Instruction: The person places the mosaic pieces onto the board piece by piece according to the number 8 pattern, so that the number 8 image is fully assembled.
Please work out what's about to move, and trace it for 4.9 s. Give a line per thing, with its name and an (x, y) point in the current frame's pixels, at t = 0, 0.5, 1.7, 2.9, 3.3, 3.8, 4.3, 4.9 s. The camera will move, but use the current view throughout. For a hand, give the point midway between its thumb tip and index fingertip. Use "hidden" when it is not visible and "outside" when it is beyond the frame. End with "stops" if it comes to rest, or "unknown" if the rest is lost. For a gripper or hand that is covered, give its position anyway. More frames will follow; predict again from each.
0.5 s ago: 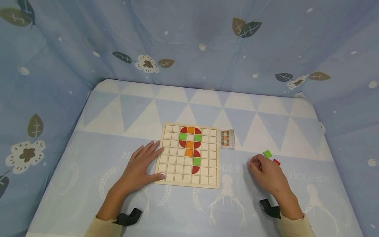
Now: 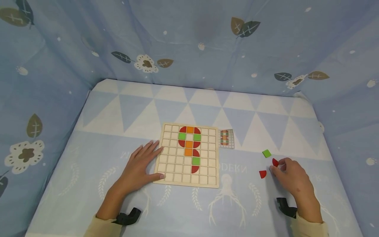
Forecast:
orange square mosaic piece: hidden (276, 170) (231, 156) (187, 169) stops
right hand: (276, 166) (277, 173) (233, 155) (185, 167) (185, 169) (186, 172) (199, 168) (244, 160)

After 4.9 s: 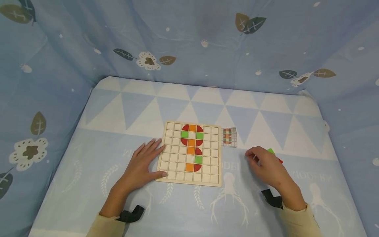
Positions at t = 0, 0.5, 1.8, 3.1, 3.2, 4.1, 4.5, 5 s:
red quarter-circle mosaic piece: (265, 174) (266, 173) (243, 161) (180, 165) stops
right hand: (246, 159) (263, 172) (243, 162) (178, 167) (179, 167) (199, 166) (226, 157) (258, 152)

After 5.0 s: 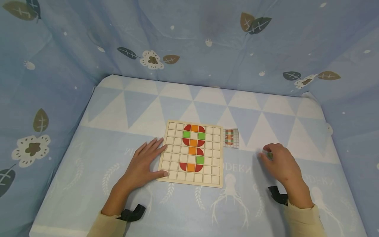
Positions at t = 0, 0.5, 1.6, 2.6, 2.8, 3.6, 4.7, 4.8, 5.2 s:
green square mosaic piece: (271, 155) (272, 154) (251, 151) (188, 154) (185, 155) stops
right hand: (260, 153) (272, 156) (255, 152) (189, 153) (185, 153) (179, 157) (238, 152) (248, 152) (271, 164)

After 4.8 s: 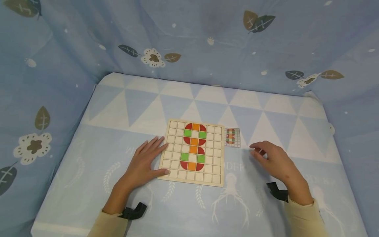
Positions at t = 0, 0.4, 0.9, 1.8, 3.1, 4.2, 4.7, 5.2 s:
red quarter-circle mosaic piece: (280, 166) (280, 166) (281, 165) (261, 157) (183, 149) stops
right hand: (249, 152) (272, 164) (279, 167) (259, 157) (183, 145) (182, 150) (188, 154) (218, 156)

